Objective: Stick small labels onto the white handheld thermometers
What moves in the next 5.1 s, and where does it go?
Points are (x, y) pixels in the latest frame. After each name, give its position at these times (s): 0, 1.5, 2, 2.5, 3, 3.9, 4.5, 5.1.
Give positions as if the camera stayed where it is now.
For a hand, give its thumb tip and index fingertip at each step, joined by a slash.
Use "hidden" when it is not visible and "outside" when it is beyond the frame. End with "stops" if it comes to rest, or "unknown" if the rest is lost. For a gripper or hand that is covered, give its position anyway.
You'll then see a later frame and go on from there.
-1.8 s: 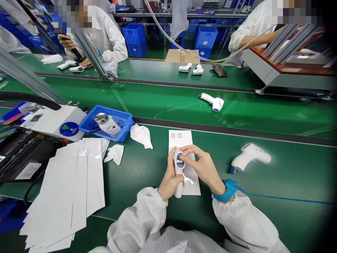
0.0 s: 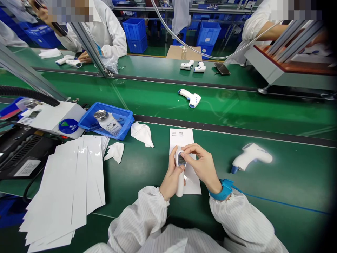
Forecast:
white handheld thermometer: (180, 169) (172, 169) (175, 179) (175, 177) (160, 154) (183, 88) stops
white handheld thermometer: (191, 98) (191, 98) (191, 98) (191, 98) (191, 98) (134, 85) (170, 158) (176, 150)
left hand: (182, 164)/(174, 148) (174, 158)/(172, 148) (183, 181)/(176, 147) (180, 180)/(175, 147) (174, 156)/(160, 133) unknown
right hand: (182, 153)/(184, 156) (182, 164)/(187, 157) (179, 159)/(178, 154) (177, 173)/(173, 153) (171, 167)/(169, 154) (139, 90)/(141, 90) (184, 138)/(178, 133) (182, 130)/(180, 132)

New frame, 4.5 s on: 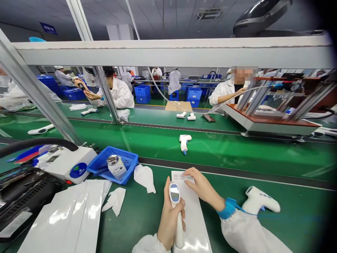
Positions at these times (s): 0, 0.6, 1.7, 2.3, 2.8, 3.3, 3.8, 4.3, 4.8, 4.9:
white handheld thermometer: (176, 204) (180, 198) (179, 199) (181, 199) (181, 199) (181, 200) (182, 202) stops
small clear film label: hidden hidden (190, 203) (181, 188) (181, 187) (182, 188) (181, 188) (181, 188) (181, 189) (182, 190)
left hand: (184, 197)/(169, 181) (184, 190)/(171, 176) (184, 190)/(172, 176) (187, 196)/(175, 176) (187, 197)/(177, 176) (188, 197)/(177, 176) (180, 192)/(174, 179) (181, 194)/(174, 179) (179, 192)/(174, 180) (182, 195)/(174, 180)
right hand: (186, 182)/(180, 177) (184, 172)/(182, 175) (194, 206)/(194, 210) (183, 184)/(184, 187) (183, 182)/(183, 185) (183, 182)/(182, 185) (183, 181)/(183, 184) (180, 182)/(179, 181) (182, 189)/(178, 182) (183, 183)/(180, 183)

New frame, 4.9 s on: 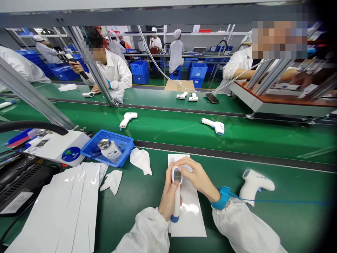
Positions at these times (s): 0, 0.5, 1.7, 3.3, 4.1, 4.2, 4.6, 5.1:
white handheld thermometer: (177, 188) (172, 178) (188, 198) (137, 125) stops
white handheld thermometer: (214, 125) (214, 125) (214, 125) outside (172, 161) stops
left hand: (177, 178)/(171, 164) (179, 190)/(166, 159) (191, 188)/(179, 164) (85, 201)/(49, 202) (178, 158)/(170, 146) stops
right hand: (179, 168)/(175, 167) (175, 187)/(171, 174) (184, 180)/(178, 176) (186, 169)/(183, 167) (182, 166)/(181, 169) (183, 172)/(182, 174) (186, 166)/(183, 165) (183, 167)/(182, 169)

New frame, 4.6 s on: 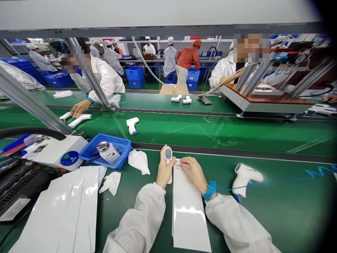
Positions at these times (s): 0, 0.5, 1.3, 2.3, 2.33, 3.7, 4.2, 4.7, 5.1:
white handheld thermometer: (168, 160) (168, 160) (184, 195) (185, 195) (185, 195) (184, 196) (184, 197) (183, 192) (180, 184)
left hand: (175, 156)/(167, 145) (174, 156)/(166, 145) (191, 192)/(178, 173) (191, 195)/(180, 172) (191, 195)/(180, 172) (183, 190)/(179, 175) (184, 190)/(180, 174) (180, 181)/(181, 175) (180, 183)/(180, 174)
right hand: (182, 164)/(180, 164) (179, 165)/(179, 167) (188, 186)/(188, 189) (188, 180)/(187, 183) (188, 179)/(187, 183) (189, 182)/(187, 182) (189, 182)/(187, 182) (189, 178)/(188, 181) (187, 185)/(189, 189)

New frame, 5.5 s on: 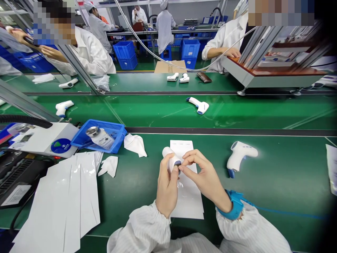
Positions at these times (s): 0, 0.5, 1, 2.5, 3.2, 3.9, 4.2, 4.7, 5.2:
white handheld thermometer: (173, 163) (174, 167) (178, 174) (143, 168) (157, 166) (161, 165) (165, 170) (168, 172) (168, 173)
white handheld thermometer: (199, 105) (199, 105) (199, 105) (166, 104) (178, 116) (217, 158) stops
small clear film label: (178, 167) (177, 167) hidden hidden hidden (163, 161) (168, 160) stops
left hand: (174, 165)/(174, 155) (172, 162)/(173, 155) (182, 190)/(179, 153) (149, 173)/(133, 145) (162, 171)/(149, 145) (170, 173)/(156, 146) (174, 178)/(160, 145) (177, 180)/(163, 146) (178, 182)/(164, 146)
right hand: (181, 165)/(183, 167) (180, 166)/(183, 162) (179, 167)/(178, 157) (165, 108)/(171, 105) unknown

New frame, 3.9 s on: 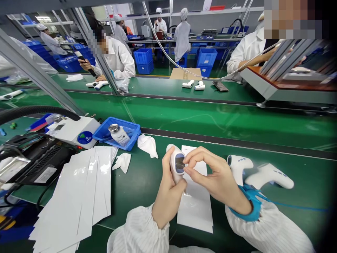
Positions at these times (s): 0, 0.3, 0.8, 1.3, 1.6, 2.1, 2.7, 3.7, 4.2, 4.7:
white handheld thermometer: (177, 168) (180, 173) (183, 175) (183, 176) (184, 177) (184, 177) (184, 175) (182, 167) (177, 160) (178, 165)
small clear film label: (181, 164) (186, 163) (187, 164) (187, 165) (187, 165) (188, 166) (189, 170) (188, 172) (184, 168) hidden
left hand: (184, 177)/(173, 148) (189, 183)/(176, 148) (192, 185)/(179, 149) (192, 187)/(180, 150) (193, 186)/(180, 150) (188, 174)/(180, 150) (188, 176)/(182, 153) (186, 175)/(183, 155) (179, 165)/(179, 153) (177, 162)/(176, 151)
right hand: (185, 169)/(189, 169) (185, 169)/(191, 162) (187, 167)/(192, 159) (187, 169)/(193, 159) (189, 168)/(194, 160) (188, 169)/(194, 160) (190, 162)/(197, 151) (188, 164)/(195, 152) (188, 163)/(191, 166) (190, 163)/(194, 158)

